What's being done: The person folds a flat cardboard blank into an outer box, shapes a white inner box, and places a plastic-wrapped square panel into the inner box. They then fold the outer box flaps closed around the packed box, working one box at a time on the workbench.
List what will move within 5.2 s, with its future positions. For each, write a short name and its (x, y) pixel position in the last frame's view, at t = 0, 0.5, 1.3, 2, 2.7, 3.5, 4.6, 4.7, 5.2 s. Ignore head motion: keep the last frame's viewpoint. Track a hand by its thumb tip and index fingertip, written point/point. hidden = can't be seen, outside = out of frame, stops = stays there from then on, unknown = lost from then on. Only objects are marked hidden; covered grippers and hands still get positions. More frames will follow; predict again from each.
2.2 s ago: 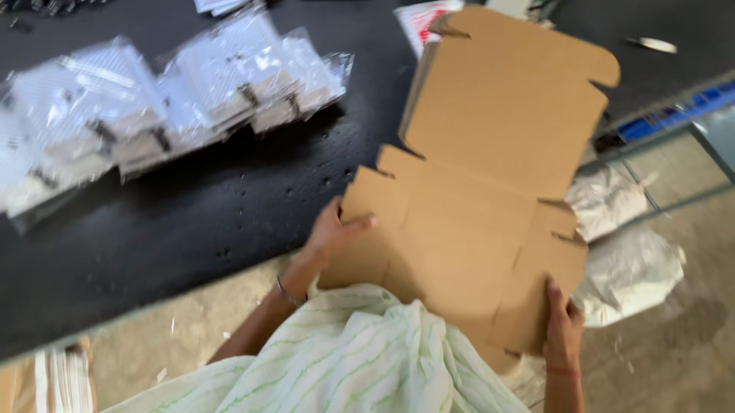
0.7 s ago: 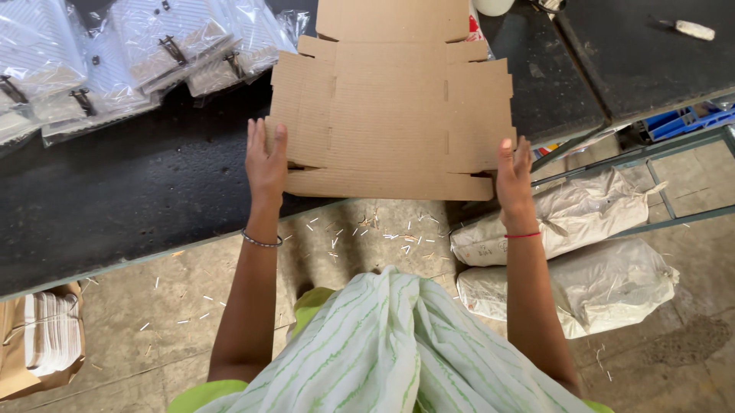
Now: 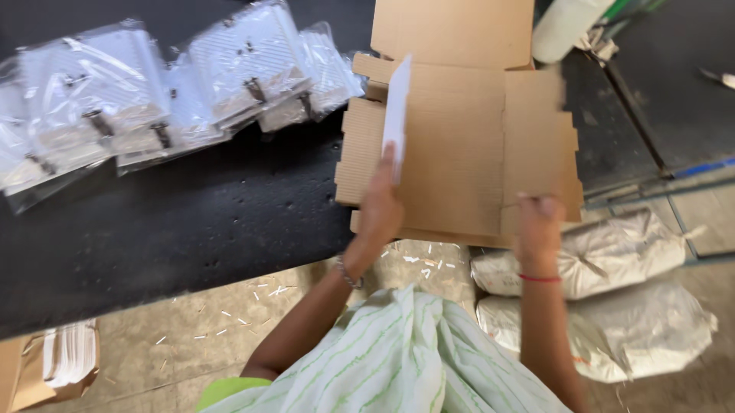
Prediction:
left hand: (388, 188)/(390, 148) (451, 207)/(438, 176) (415, 73)/(406, 90) (411, 99)/(386, 77) (416, 72)/(411, 90) (412, 247)/(406, 221) (488, 102)/(495, 81) (522, 92)/(541, 69) (533, 109)/(514, 92)
right hand: (519, 210)/(534, 185) (467, 188)/(468, 172) (505, 113)/(534, 87) (504, 118)/(521, 98) (494, 92)/(496, 98) (498, 246)/(500, 243) (477, 212)/(469, 203) (476, 212)/(468, 205) (462, 217)/(455, 207)

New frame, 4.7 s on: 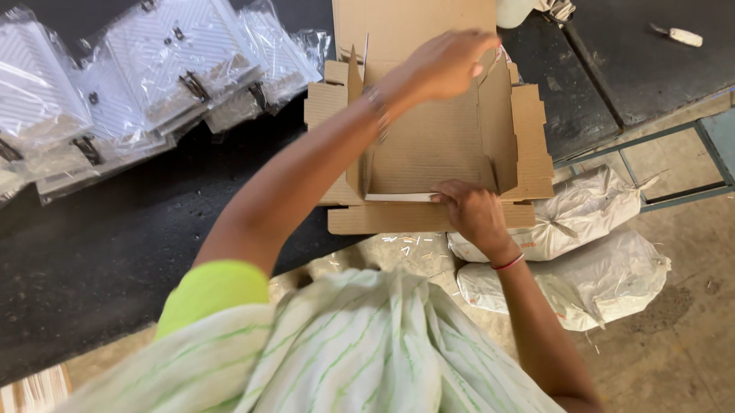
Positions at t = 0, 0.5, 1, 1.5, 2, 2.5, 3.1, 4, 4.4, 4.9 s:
brown and white cardboard box blank: (427, 128) (423, 138) (420, 127) (420, 132) (421, 130) (421, 133) (422, 130) (427, 124) (472, 106) (472, 108)
left hand: (480, 67)/(498, 42) (492, 83)/(471, 67) outside/(334, 21) (328, 27)/(361, 59) (338, 51)/(345, 64) (361, 99)/(355, 79) (363, 96)/(356, 79) (369, 114)/(347, 88) (440, 178)/(433, 148) (438, 165)/(415, 148)
right hand: (445, 197)/(437, 191) (433, 203)/(425, 194) (431, 197)/(423, 194) (445, 205)/(430, 195) (418, 201)/(376, 173) (410, 204)/(375, 188) (411, 198)/(376, 177) (384, 189)/(386, 168) (449, 176)/(457, 167) (447, 171)/(458, 171)

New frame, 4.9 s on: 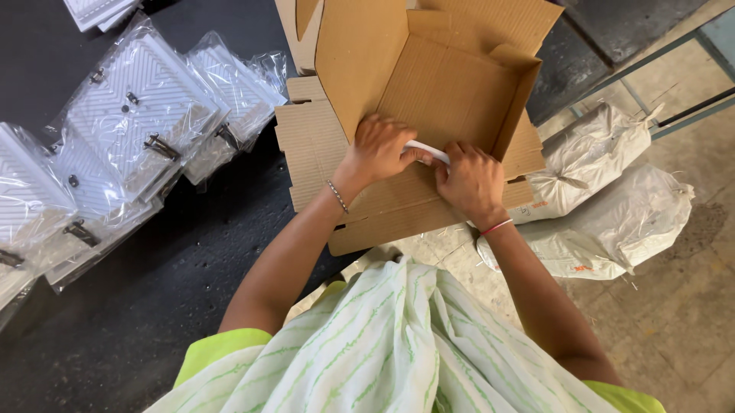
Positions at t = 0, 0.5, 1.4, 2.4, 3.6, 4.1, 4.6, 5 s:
brown and white cardboard box blank: (450, 92) (461, 64) (492, 33) (493, 47) (399, 126) (385, 127) (372, 116) (374, 120)
left hand: (429, 158)/(402, 145) (392, 114)/(388, 111) (415, 109)/(413, 106) (457, 137)/(455, 137) (355, 80)/(345, 61) (430, 203)/(402, 188) (398, 175)/(388, 164) (409, 183)/(403, 171)
right hand: (440, 161)/(451, 159) (443, 129)/(463, 135) (469, 100)/(489, 116) (466, 103)/(487, 118) (504, 150)/(495, 123) (485, 148)/(457, 139) (460, 124)/(440, 122) (452, 150)/(427, 140)

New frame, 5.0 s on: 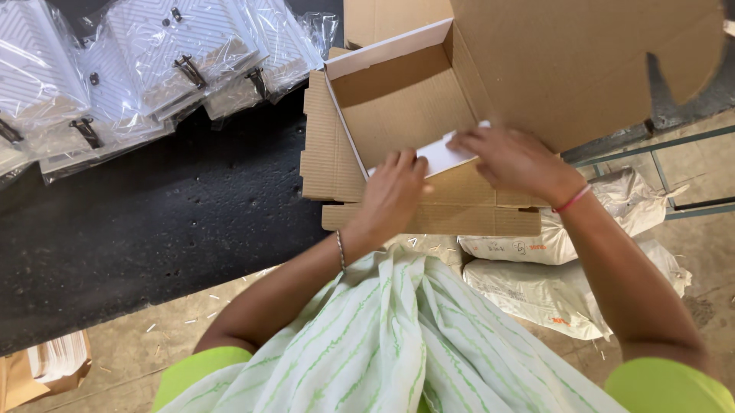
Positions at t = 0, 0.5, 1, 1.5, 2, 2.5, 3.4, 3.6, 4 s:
brown and white cardboard box blank: (408, 109) (413, 117) (440, 121) (432, 118) (432, 118) (452, 91) (439, 95) (437, 103) (438, 108)
plastic-wrapped white square panel: (178, 38) (178, 38) (178, 38) (209, 22) (305, 30) (448, 117) (430, 126) stops
left hand: (421, 184)/(420, 169) (430, 178)/(420, 177) (314, 75)/(277, 43) (227, 56)/(161, 42) (271, 72)/(236, 46) (391, 114)/(384, 82) outside (366, 13)/outside (346, 59)/outside
right hand: (474, 164)/(453, 146) (442, 180)/(458, 159) (518, 124)/(500, 106) (293, 35)/(308, 30) (344, 48)/(363, 27) (484, 133)/(506, 116) outside (527, 44)/(547, 19) (546, 91)/(549, 52)

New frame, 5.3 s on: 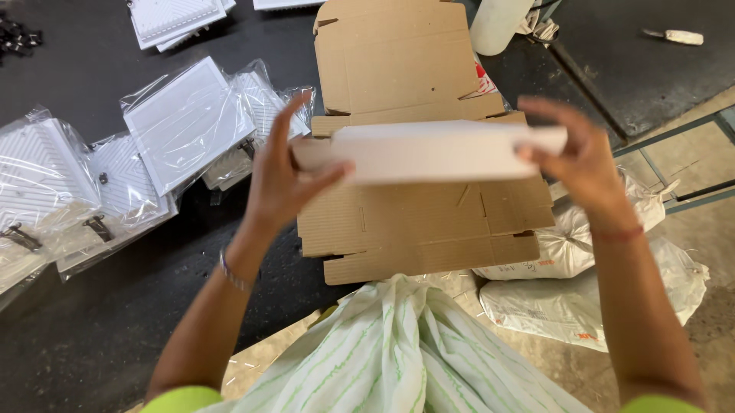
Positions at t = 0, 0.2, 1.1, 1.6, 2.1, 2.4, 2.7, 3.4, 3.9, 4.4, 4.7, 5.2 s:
brown and white cardboard box blank: (436, 151) (421, 106) (411, 93) (414, 99) (417, 100) (421, 99) (446, 124) (297, 211) outside outside outside outside
left hand: (345, 172)/(303, 105) (345, 94)/(309, 43) (326, 17)/(322, 21) (344, 90)/(333, 88) (398, 36)/(387, 7) (402, 39)/(383, 23) (404, 96)/(391, 52) (288, 282)/(271, 260) outside outside outside outside
right hand: (521, 155)/(526, 109) (518, 79)/(539, 40) (519, 38)/(522, 5) (509, 86)/(510, 76) (526, 101)/(526, 96) (470, 156)/(480, 153) (510, 178)/(488, 190) (387, 231)/(373, 180) (194, 311)/(186, 301) (186, 310)/(186, 304) (199, 306)/(199, 299) (215, 326)/(215, 313)

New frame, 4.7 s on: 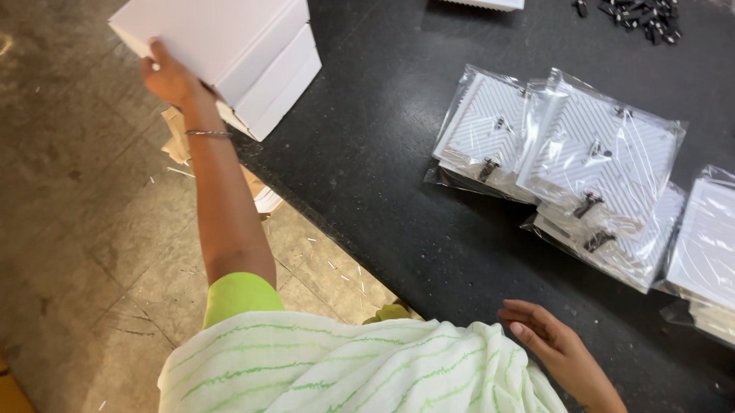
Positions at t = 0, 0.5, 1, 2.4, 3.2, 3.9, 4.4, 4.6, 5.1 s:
brown and white cardboard box blank: (212, 37) (206, 22) hidden hidden hidden hidden hidden hidden hidden
right hand: (516, 326)/(505, 308) (518, 363)/(511, 340) outside outside outside outside outside outside outside

